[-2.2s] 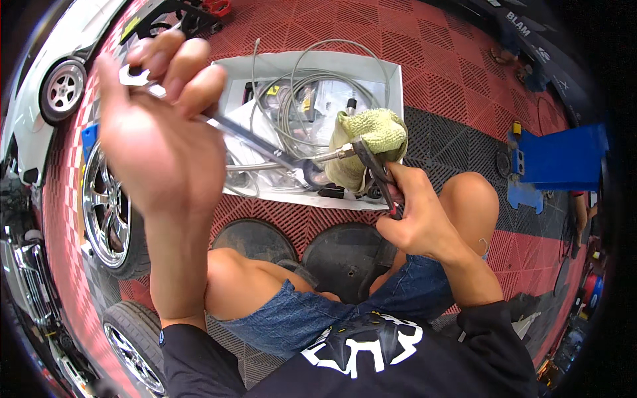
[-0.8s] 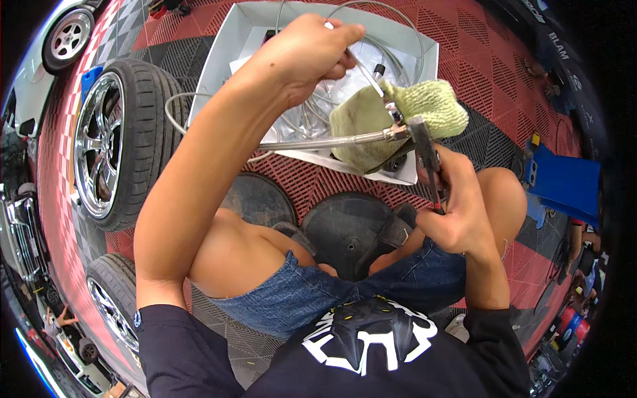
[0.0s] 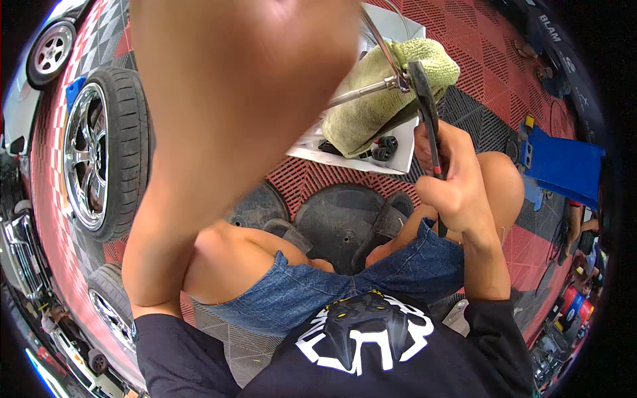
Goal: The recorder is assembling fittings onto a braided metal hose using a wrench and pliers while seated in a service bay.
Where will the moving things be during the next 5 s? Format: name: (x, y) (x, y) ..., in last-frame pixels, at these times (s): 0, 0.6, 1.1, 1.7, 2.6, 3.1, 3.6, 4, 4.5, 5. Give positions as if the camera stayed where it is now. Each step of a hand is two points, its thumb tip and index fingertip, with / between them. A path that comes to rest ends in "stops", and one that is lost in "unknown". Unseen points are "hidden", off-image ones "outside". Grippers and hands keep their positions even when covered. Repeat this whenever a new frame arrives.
chrome combination wrench: (378, 40) (435, 105) outside (329, 22) (365, 11) (424, 98) (430, 131) (397, 117) (394, 118) (391, 120)
black pliers with red-accented handles: (430, 124) (433, 96) (438, 113) (433, 122) (430, 121) (432, 111) (439, 117) (429, 120) (453, 123) (461, 143)
braided metal hose with end fitting: (353, 95) (307, 94) (333, 87) (315, 109) (335, 98) (169, 128) (309, 99) (303, 102) (197, 120) (192, 133)
yellow-green microfiber cloth: (386, 95) (395, 83) (401, 85) (397, 89) (391, 90) (415, 70) (395, 87) (395, 87) (432, 67) (441, 73)
left hand: outside (446, 193)/(462, 197) outside outside outside (398, 199)/(426, 203) (442, 216)/(460, 259) (398, 278)/(389, 312) (409, 93)/(391, 83) (424, 101)/(391, 106)
right hand: (423, 178)/(424, 155) (420, 142)/(419, 128) (431, 152)/(432, 141) (435, 169)/(448, 151) (428, 162)/(430, 151) (424, 151)/(422, 139) (430, 157)/(429, 142) (424, 153)/(425, 135) (449, 174)/(438, 148) (451, 198)/(430, 145)

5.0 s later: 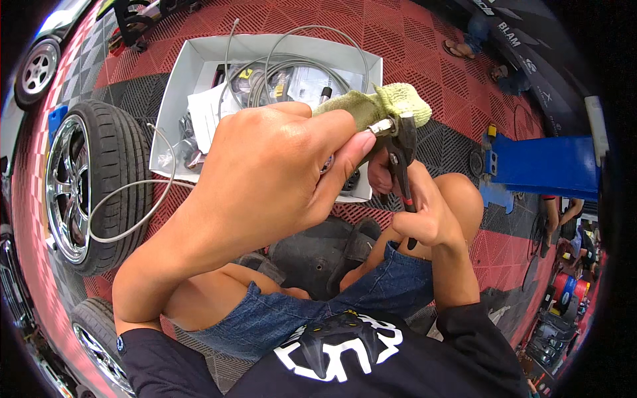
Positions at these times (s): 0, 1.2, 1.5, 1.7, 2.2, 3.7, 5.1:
chrome combination wrench: (327, 162) (323, 153) (206, 95) (152, 123) (282, 96) (320, 127) (288, 120)
black pliers with red-accented handles: (402, 169) (401, 168) (396, 166) (381, 168) (374, 178) (371, 177) (354, 187)
braided metal hose with end fitting: (171, 181) (171, 185) (302, 149) (284, 156) (276, 177) (282, 180) (267, 196)
yellow-green microfiber cloth: (380, 109) (382, 116) (359, 133) (351, 137) (329, 151) stops
left hand: (355, 142)/(326, 151) (355, 142)/(330, 142) (255, 50)/(255, 95) unknown
right hand: (397, 218)/(374, 175) (391, 216)/(390, 192) (388, 209)/(388, 189) (379, 210)/(374, 186) (376, 220)/(373, 196) (376, 223)/(363, 192) (363, 221)/(356, 196)

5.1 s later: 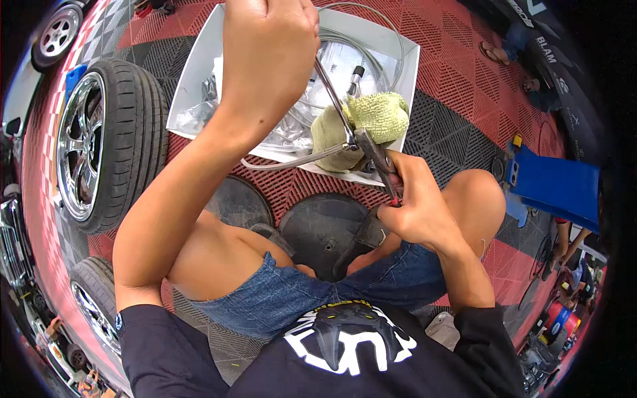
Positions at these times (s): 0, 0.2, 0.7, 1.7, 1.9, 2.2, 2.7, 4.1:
chrome combination wrench: (326, 83) (332, 83) (415, 114) (340, 71) (340, 70) (340, 76) (340, 71) (320, 58)
black pliers with red-accented handles: (381, 167) (384, 160) (415, 175) (412, 162) (410, 159) (407, 159) (411, 157) (397, 156)
braided metal hose with end fitting: (289, 164) (297, 157) (202, 153) (309, 153) (308, 148) (308, 151) (315, 140) (286, 165)
left hand: outside outside (459, 132)/(408, 94) (287, 13)/(310, 34) (289, 17)/(304, 34) (306, 22)/(321, 43) (292, 15)/(303, 25) outside
right hand: (387, 203)/(382, 177) (388, 199)/(381, 175) (398, 180)/(403, 169) (404, 213)/(408, 187) (400, 209)/(405, 185) (400, 206)/(407, 185) stops

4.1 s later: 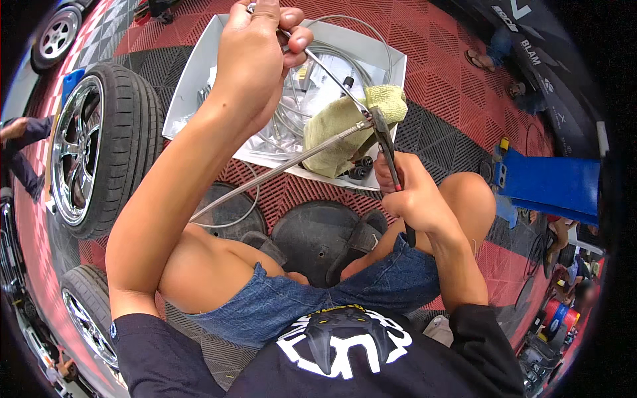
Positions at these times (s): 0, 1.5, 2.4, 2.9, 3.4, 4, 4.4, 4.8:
chrome combination wrench: (318, 63) (390, 157) (318, 68) (334, 92) (340, 111) (327, 90) (319, 87) (367, 69)
black pliers with red-accented handles: (389, 156) (388, 133) (402, 156) (400, 161) (394, 166) (392, 159) (385, 161) (391, 147)
braided metal hose with end fitting: (284, 166) (312, 151) (313, 165) (313, 170) (309, 174) (304, 159) (297, 165) (356, 122)
yellow-green microfiber cloth: (350, 129) (352, 126) (361, 125) (362, 128) (366, 128) (358, 128) (359, 127) (368, 128)
left hand: outside/(273, 7) (412, 227)/(423, 229) (273, 14)/(285, 22) (309, 45)/(319, 55) (322, 79)/(333, 87) (308, 55)/(314, 58) (287, 29)/(288, 31) (374, 27)/(363, 6)
right hand: (389, 203)/(396, 180) (381, 176)/(378, 166) (402, 204)/(409, 182) (399, 206)/(403, 183) (396, 208)/(385, 183) (392, 204)/(388, 182) (391, 203)/(380, 180) (391, 193)/(396, 178)

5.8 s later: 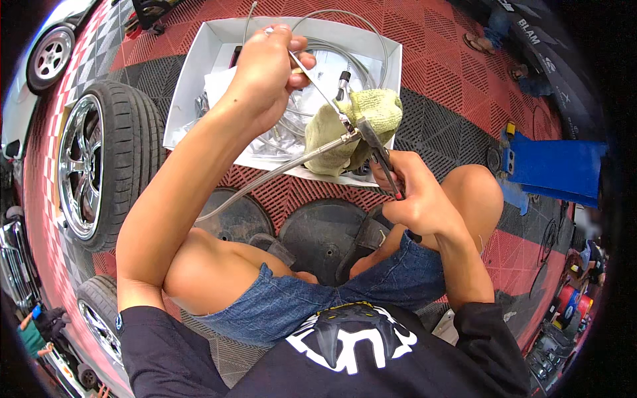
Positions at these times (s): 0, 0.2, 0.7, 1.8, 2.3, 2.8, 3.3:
chrome combination wrench: (314, 81) (328, 104) (309, 82) (331, 104) (287, 81) (309, 102) (307, 131)
black pliers with red-accented handles: (382, 160) (381, 162) (380, 153) (374, 161) (377, 166) (389, 175) (377, 177)
braided metal hose with end fitting: (284, 167) (283, 176) (279, 167) (233, 234) (273, 186) (288, 189) (284, 191)
yellow-green microfiber cloth: (350, 130) (348, 131) (347, 129) (366, 115) (339, 134) (338, 141) (351, 140)
left hand: (285, 28)/(295, 37) (310, 59)/(317, 68) (275, 28)/(279, 32) (351, 67)/(316, 51) outside/(248, 6) outside/(269, 2) outside
right hand: (389, 205)/(392, 187) (389, 207)/(387, 187) (386, 203)/(392, 183) (380, 193)/(377, 181) (386, 205)/(373, 176) (390, 217)/(360, 169) (385, 220)/(382, 194)

